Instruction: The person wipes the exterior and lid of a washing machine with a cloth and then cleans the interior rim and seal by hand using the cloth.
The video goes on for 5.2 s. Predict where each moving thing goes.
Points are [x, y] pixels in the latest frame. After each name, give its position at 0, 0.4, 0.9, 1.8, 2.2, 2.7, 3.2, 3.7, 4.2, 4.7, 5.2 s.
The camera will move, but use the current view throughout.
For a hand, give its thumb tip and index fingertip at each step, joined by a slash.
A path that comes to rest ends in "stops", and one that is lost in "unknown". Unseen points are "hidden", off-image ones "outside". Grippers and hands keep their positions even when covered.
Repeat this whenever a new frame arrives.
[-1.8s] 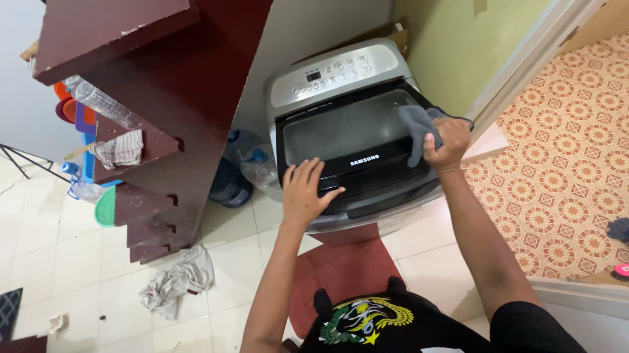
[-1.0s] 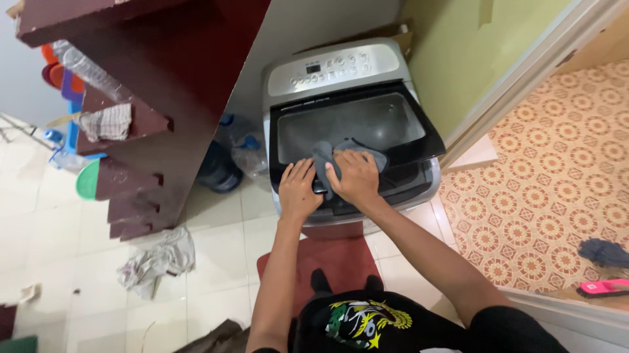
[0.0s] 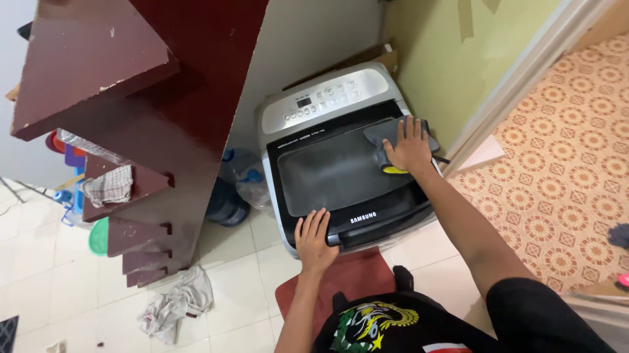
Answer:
gray and yellow cleaning cloth: [396, 143] [392, 141] [401, 185] [381, 148] [381, 146] [401, 191] [380, 208] [342, 214] [341, 216] [337, 208] [335, 205]
left hand: [330, 241]/[328, 214] [330, 245]/[328, 217] [331, 243]/[329, 216] [334, 246]/[331, 218] [332, 246]/[329, 217] [334, 238]/[326, 216] [336, 242]/[327, 220] [337, 245]/[307, 215] [333, 239]/[322, 213] [329, 233]/[316, 205] [353, 214]/[330, 192]
right hand: [385, 142]/[403, 121] [376, 147]/[398, 120] [389, 191]/[390, 170] [362, 150]/[377, 125] [364, 156]/[377, 130] [386, 206]/[388, 186] [363, 215]/[373, 203] [328, 226]/[335, 204] [388, 217]/[381, 184] [377, 211]/[361, 183] [381, 208]/[363, 182]

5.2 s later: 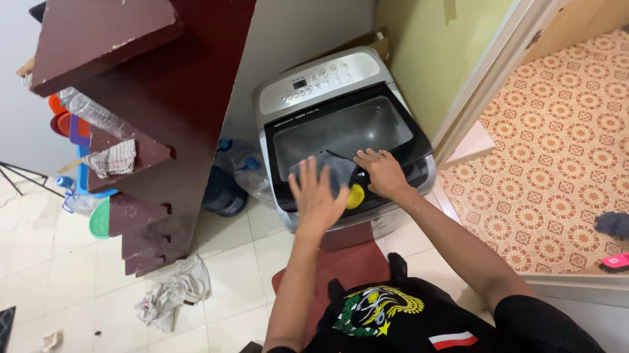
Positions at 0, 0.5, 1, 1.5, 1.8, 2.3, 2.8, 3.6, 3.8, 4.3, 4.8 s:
gray and yellow cleaning cloth: [329, 176] [299, 187] [282, 184] [278, 164] [277, 139] [280, 163] [282, 191] [287, 180] [294, 187] [313, 192] [305, 190]
left hand: [346, 186]/[324, 164] [333, 189]/[310, 174] [310, 184]/[291, 174] [303, 163]/[283, 153] [300, 139]/[282, 129] [313, 166]/[297, 152] [319, 198]/[300, 181] [323, 182]/[311, 173] [331, 193]/[317, 180] [355, 199]/[336, 180] [339, 205]/[326, 182]

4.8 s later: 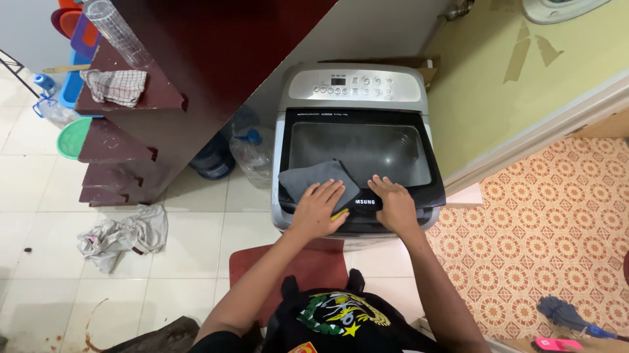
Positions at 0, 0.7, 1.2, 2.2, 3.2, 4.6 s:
gray and yellow cleaning cloth: [318, 187] [328, 179] [331, 181] [289, 184] [335, 191] [382, 199]
black glass washing machine lid: [359, 157] [357, 157] [359, 154] [359, 155] [356, 155] [374, 113]
left hand: [346, 213]/[342, 187] [351, 213]/[351, 184] [360, 212]/[356, 178] [295, 204]/[299, 178] [322, 232]/[323, 181] [327, 129]/[323, 107]
right hand: [384, 209]/[371, 182] [383, 208]/[369, 182] [380, 208]/[371, 179] [385, 203]/[370, 177] [379, 203]/[369, 178] [394, 217]/[386, 192]

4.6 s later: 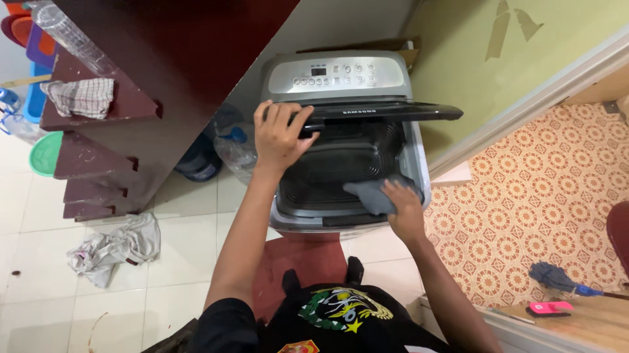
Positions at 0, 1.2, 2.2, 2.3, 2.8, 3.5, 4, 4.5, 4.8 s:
gray and yellow cleaning cloth: [379, 195] [376, 189] [383, 166] [376, 166] [371, 193] [394, 153] [375, 174] [379, 204] [374, 195]
black glass washing machine lid: [364, 111] [366, 106] [367, 102] [367, 103] [377, 104] [376, 99] [383, 105] stops
left hand: [316, 132]/[309, 110] [318, 109]/[300, 98] [320, 109]/[302, 101] [322, 110]/[302, 101] [324, 110]/[306, 101] [325, 109]/[305, 100] [330, 111]/[311, 101] stops
right hand: [393, 212]/[383, 188] [356, 187]/[374, 169] [369, 168]/[383, 146] [358, 166]/[374, 144] [359, 202]/[366, 181] [379, 161]/[392, 134] [358, 185]/[373, 163] [359, 216]/[369, 197] [348, 198]/[359, 183]

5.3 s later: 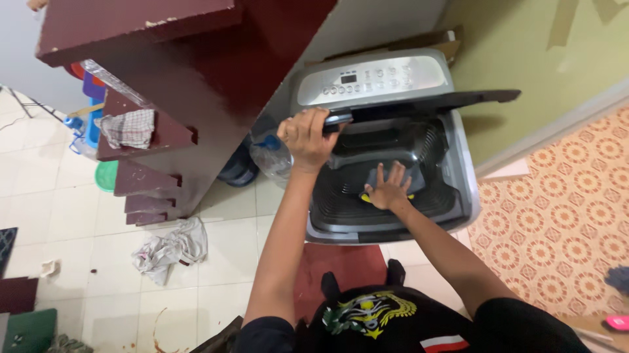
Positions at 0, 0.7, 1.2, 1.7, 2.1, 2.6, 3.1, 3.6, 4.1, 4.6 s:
gray and yellow cleaning cloth: [394, 181] [405, 195] [399, 164] [368, 202] [370, 209] [370, 209] [361, 197] [320, 211] [318, 171] [308, 169]
black glass washing machine lid: [403, 106] [402, 110] [400, 106] [406, 109] [399, 110] [380, 117] [383, 115] [382, 113] stops
left hand: [342, 117]/[324, 110] [347, 119]/[326, 113] [342, 120]/[323, 114] [347, 115]/[323, 109] [343, 118]/[322, 112] [338, 149]/[299, 137] [386, 199]/[362, 177] [339, 212]/[316, 192] [333, 166]/[317, 146] [321, 172]/[308, 148]
right hand: [366, 186]/[381, 164] [391, 184]/[406, 186] [364, 171]/[394, 150] [347, 216]/[356, 195] [394, 155]/[397, 139] [395, 112]/[397, 112] [392, 106]/[395, 106] stops

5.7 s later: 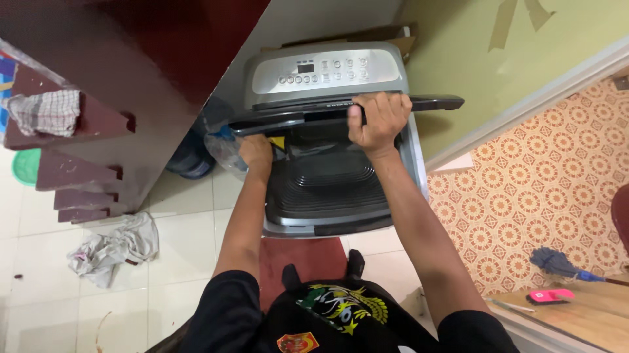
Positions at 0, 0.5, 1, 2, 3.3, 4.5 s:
gray and yellow cleaning cloth: [271, 147] [265, 197] [302, 263] [327, 245] [296, 169] [304, 151]
black glass washing machine lid: [341, 112] [340, 139] [335, 150] [329, 146] [333, 120] [335, 110]
dark ribbed washboard tray: [331, 173] [331, 173] hidden hidden [334, 136] [341, 137]
left hand: [262, 134]/[256, 135] [260, 188]/[251, 180] [300, 229]/[301, 228] [309, 214]/[324, 216] [302, 146]/[275, 120] [297, 126]/[281, 112]
right hand: [352, 103]/[357, 102] [338, 174]/[353, 160] [345, 202]/[352, 182] [348, 209]/[347, 190] [350, 125]/[350, 109] [307, 145]/[294, 142]

